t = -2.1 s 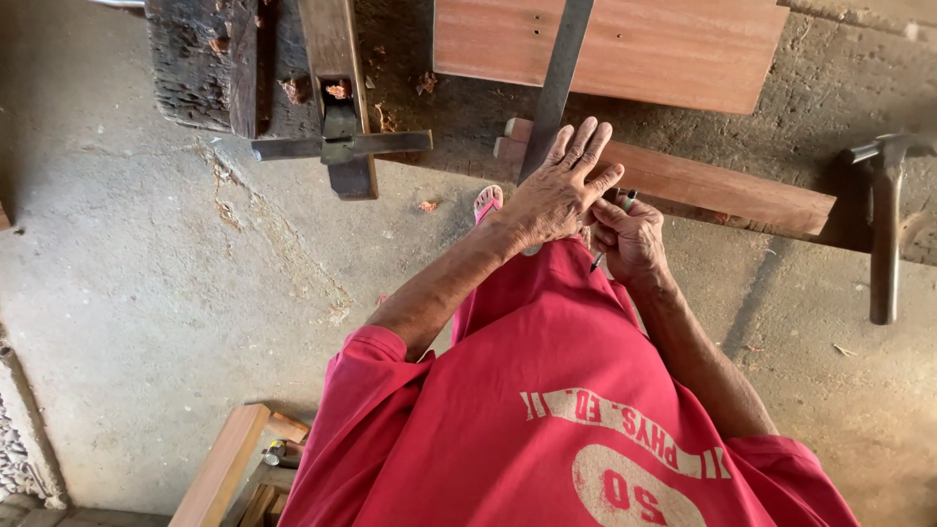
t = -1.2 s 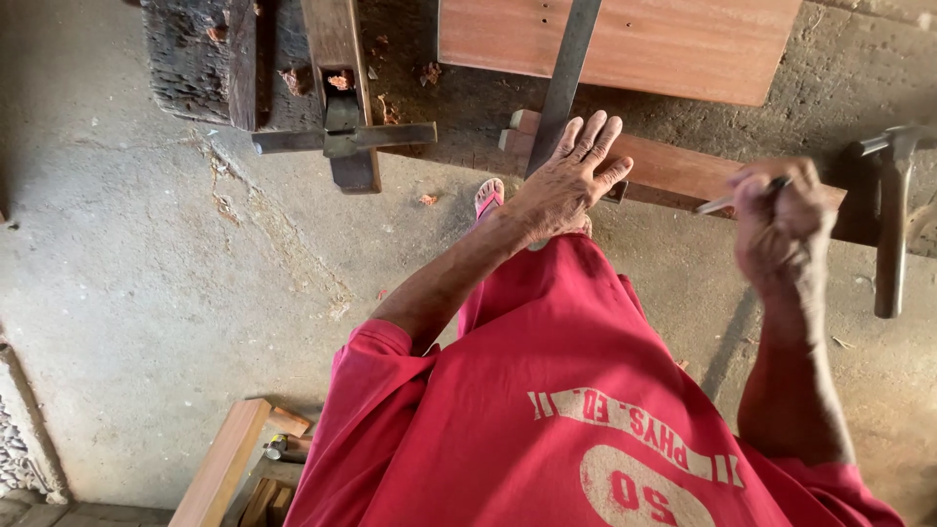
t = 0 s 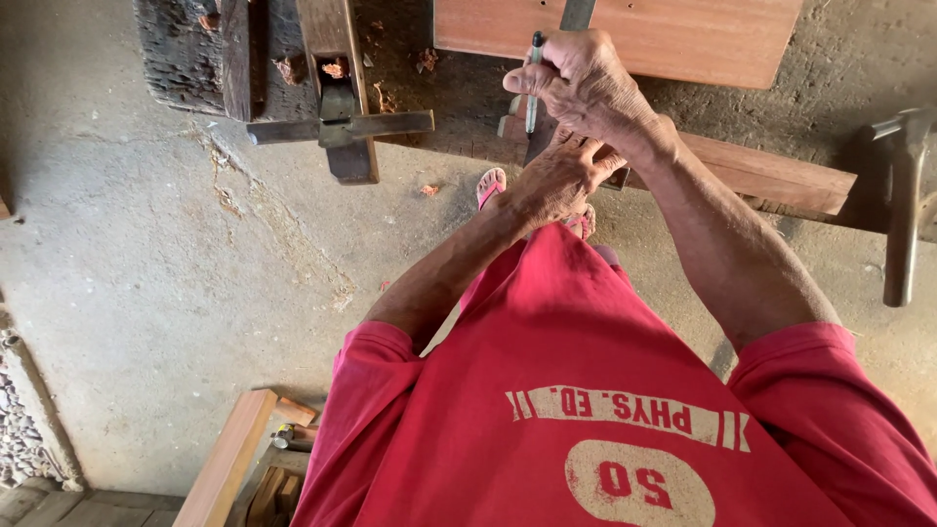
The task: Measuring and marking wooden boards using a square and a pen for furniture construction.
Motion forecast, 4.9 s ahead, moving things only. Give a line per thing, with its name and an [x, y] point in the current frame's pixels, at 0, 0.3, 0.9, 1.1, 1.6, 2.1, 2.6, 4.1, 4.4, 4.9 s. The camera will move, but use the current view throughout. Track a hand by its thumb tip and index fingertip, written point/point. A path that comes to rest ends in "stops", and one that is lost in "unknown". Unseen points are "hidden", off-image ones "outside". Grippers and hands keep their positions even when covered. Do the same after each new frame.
metal try square: [550, 117] [546, 121] [559, 99] [556, 96] [551, 84] [547, 82] [549, 91] outside outside outside
pen with dark cap: [533, 85] [529, 80] [550, 46] [553, 34] [573, 47] [573, 49] [555, 56] outside outside outside
wide reddish wooden board: [688, 170] [688, 170] [688, 170] [688, 170] [688, 170] [688, 170] [688, 170] [762, 222] [797, 240] [755, 263]
left hand: [593, 172]/[624, 153] [596, 175]/[629, 151] [599, 181]/[635, 152] [595, 181]/[632, 149] [585, 180]/[625, 148] [575, 171]/[615, 146] [578, 174]/[620, 152] [655, 235]/[702, 193] [661, 226]/[718, 206] [627, 233]/[647, 223]
right hand: [512, 75]/[550, 92] [512, 61]/[551, 86] [545, 16]/[564, 43] [564, 22]/[580, 45] [561, 26]/[586, 37] [564, 22]/[584, 36] [536, 30]/[558, 42] outside outside outside

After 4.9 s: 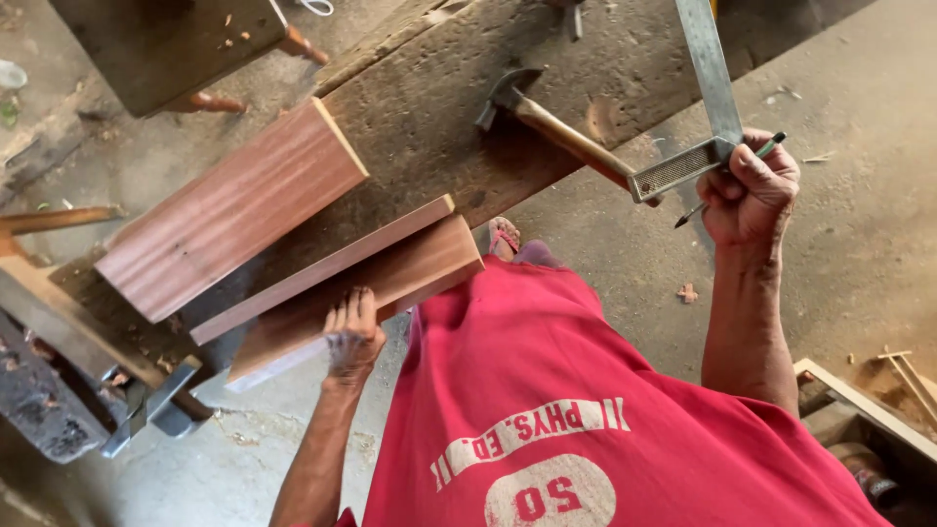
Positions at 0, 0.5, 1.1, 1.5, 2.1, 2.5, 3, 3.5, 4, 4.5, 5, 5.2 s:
metal try square: [717, 105] [879, 159] [910, 220] [862, 153] [713, 139] [658, 166] [588, 186] [457, 194] [472, 163] [470, 158] stops
pen with dark cap: [731, 179] [843, 239] [881, 328] [850, 278] [741, 235] [687, 261] [632, 271] [513, 266] [509, 248] [511, 244] [516, 274] [531, 285]
wide reddish wooden board: [356, 305] [577, 150] [648, 53] [668, 38] [673, 118] stops
narrow reddish wooden board: [325, 269] [325, 269] [325, 269] [325, 269] [339, 266] [283, 209] [380, 240] [389, 226] stops
left hand: [362, 308]/[367, 290] [535, 173]/[547, 154] [633, 87]/[626, 80] [630, 70]/[652, 42] [359, 256]/[345, 251] [279, 246]/[281, 233] [351, 273]/[355, 265] [448, 278]/[426, 252] [483, 254]/[487, 201] stops
right hand: [746, 149]/[742, 140] [884, 216]/[879, 210] [914, 315]/[901, 317] [873, 261]/[869, 258] [758, 209]/[755, 201] [697, 234]/[694, 227] [631, 249]/[633, 241] [501, 245]/[504, 238] [501, 219]/[500, 220] [505, 217]/[503, 219] [513, 239]/[508, 242] [528, 251]/[523, 258]

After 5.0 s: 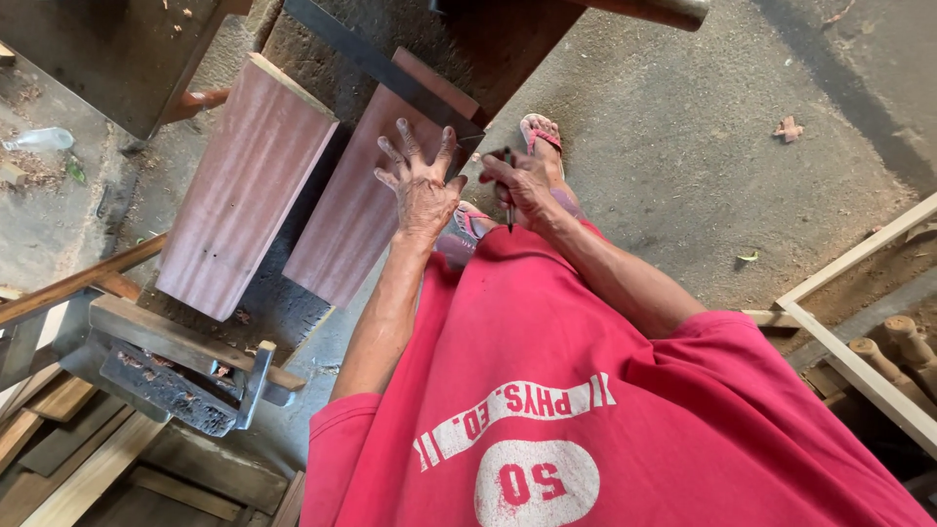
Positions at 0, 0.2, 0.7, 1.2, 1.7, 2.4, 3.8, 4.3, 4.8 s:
metal try square: [406, 85] [401, 86] [396, 89] [393, 82] [392, 86] [380, 94] [387, 93] stops
pen with dark cap: [509, 193] [533, 197] [491, 176] [494, 167] [493, 163] [483, 167] [392, 80] [392, 93] [470, 146]
left hand: [464, 183]/[453, 129] [466, 182]/[449, 130] [461, 185]/[448, 132] [459, 184]/[444, 129] [461, 182]/[443, 132] [458, 187]/[435, 136] [461, 181]/[440, 135] stops
right hand: [490, 157]/[489, 161] [516, 161]/[516, 170] [464, 149]/[465, 153] [465, 142]/[467, 147] [463, 140]/[465, 144] [454, 143]/[447, 141] [404, 94]/[389, 71] [397, 103]/[383, 85] [473, 151]/[473, 141]

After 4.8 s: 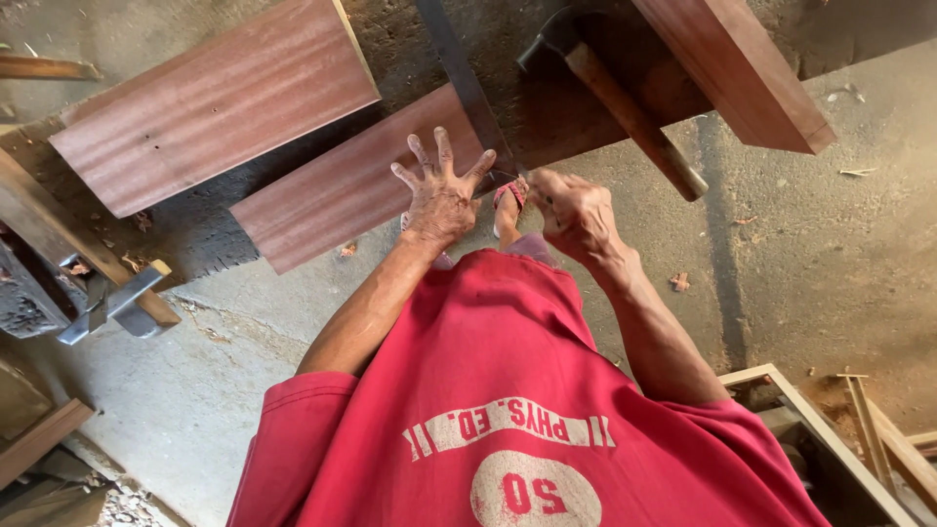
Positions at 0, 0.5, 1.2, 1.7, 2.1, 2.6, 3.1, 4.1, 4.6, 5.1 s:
metal try square: [468, 91] [460, 91] [449, 94] [449, 98] [450, 98] [470, 103] [564, 47] [550, 4] [596, 8] [596, 8]
pen with dark cap: [530, 184] [505, 201] [497, 208] [503, 211] [524, 216] [560, 237] [601, 168] [591, 169] [574, 182] [573, 244]
narrow reddish wooden board: [362, 179] [362, 179] [362, 179] [362, 179] [362, 179] [362, 179] [362, 179] [398, 163] [418, 149] [431, 138]
left hand: [479, 199]/[491, 154] [471, 201]/[490, 152] [472, 203]/[485, 163] [472, 204]/[485, 165] [474, 205]/[486, 165] [502, 214]/[498, 191] [424, 234]/[429, 240] [336, 219]/[353, 214] [364, 212]/[377, 212] [371, 207]/[386, 217]
right hand: [531, 190]/[535, 182] [511, 174]/[506, 174] [502, 179]/[500, 166] [503, 179]/[498, 166] [524, 187]/[514, 184] [556, 201]/[549, 206] [572, 131]/[574, 131] [566, 131]/[565, 129] [559, 174]/[558, 175] [562, 236]/[565, 240]

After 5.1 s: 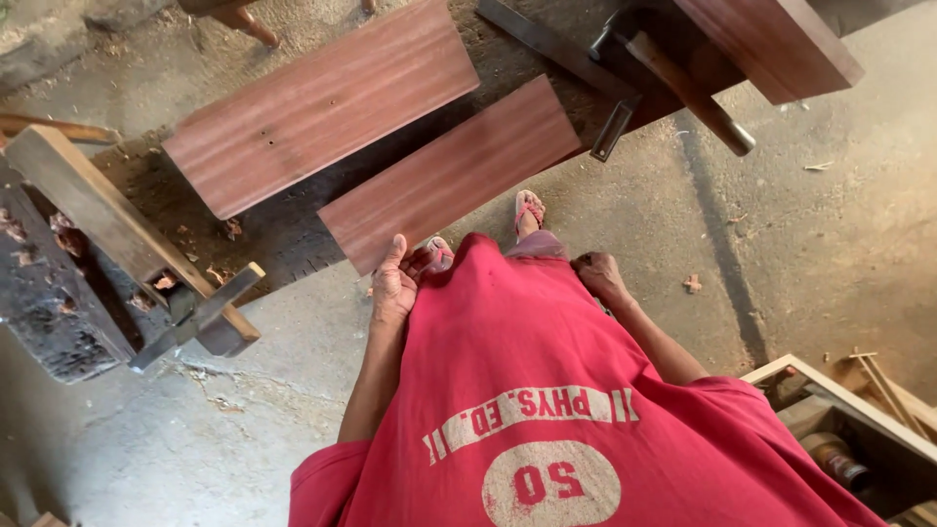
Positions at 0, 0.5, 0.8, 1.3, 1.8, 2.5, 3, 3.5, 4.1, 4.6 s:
metal try square: [574, 63] [574, 63] [574, 63] [574, 63] [550, 69] [574, 107] [490, 132] stops
pen with dark cap: [583, 266] [587, 265] [584, 267] [619, 250] [623, 225] [630, 181] [556, 214] [554, 214] [559, 214] [602, 241]
narrow reddish wooden board: [449, 174] [465, 173] [460, 174] [453, 172] [423, 174] [418, 175] stops
left hand: [397, 240]/[409, 250] [407, 239]/[421, 250] [411, 239]/[422, 249] [405, 237]/[417, 248] [387, 240]/[399, 244] [406, 224]/[410, 221] [524, 211]/[508, 173] [530, 210]/[545, 170] stops
right hand: [572, 260]/[575, 264] [578, 260]/[580, 265] [576, 262]/[578, 268] [606, 221]/[605, 232] [587, 113]/[621, 87] [614, 150]/[614, 147] [548, 184]/[548, 183] [553, 178]/[551, 180] [554, 178]/[548, 180] [613, 217]/[591, 233]

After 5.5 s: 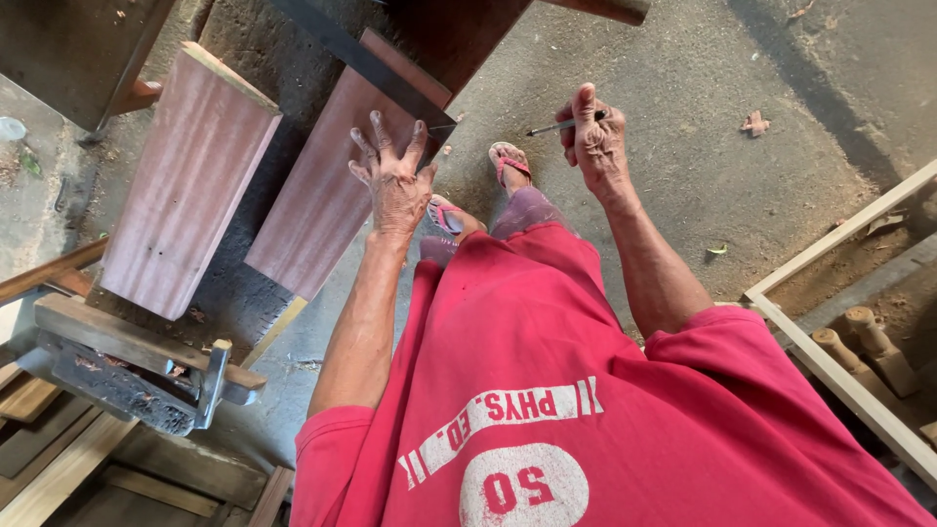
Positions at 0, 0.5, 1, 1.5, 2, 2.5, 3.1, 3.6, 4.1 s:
metal try square: [387, 79] [387, 79] [362, 72] [360, 72] [368, 81] [369, 83] [310, 168] [339, 173] [375, 98]
pen with dark cap: [564, 124] [525, 101] [397, 67] [365, 68] [370, 75] [486, 157] [432, 215] [424, 188] [530, 149]
narrow reddish wooden board: [346, 165] [346, 165] [346, 165] [346, 165] [346, 165] [346, 165] [346, 165] [346, 165] [379, 177]
left hand: [438, 168]/[425, 126] [437, 167]/[423, 124] [426, 165]/[414, 119] [420, 165]/[412, 121] [421, 167]/[412, 122] [421, 171]/[415, 123] [395, 235]/[364, 214] [414, 243]/[394, 228] [356, 264]/[367, 244]
right hand: [586, 90]/[560, 126] [517, 104]/[521, 99] [396, 88]/[389, 51] [359, 84]/[352, 54] [363, 88]/[358, 66] [466, 163]/[472, 159] [420, 210]/[428, 219] [439, 183]/[441, 174] [501, 131]/[501, 122]

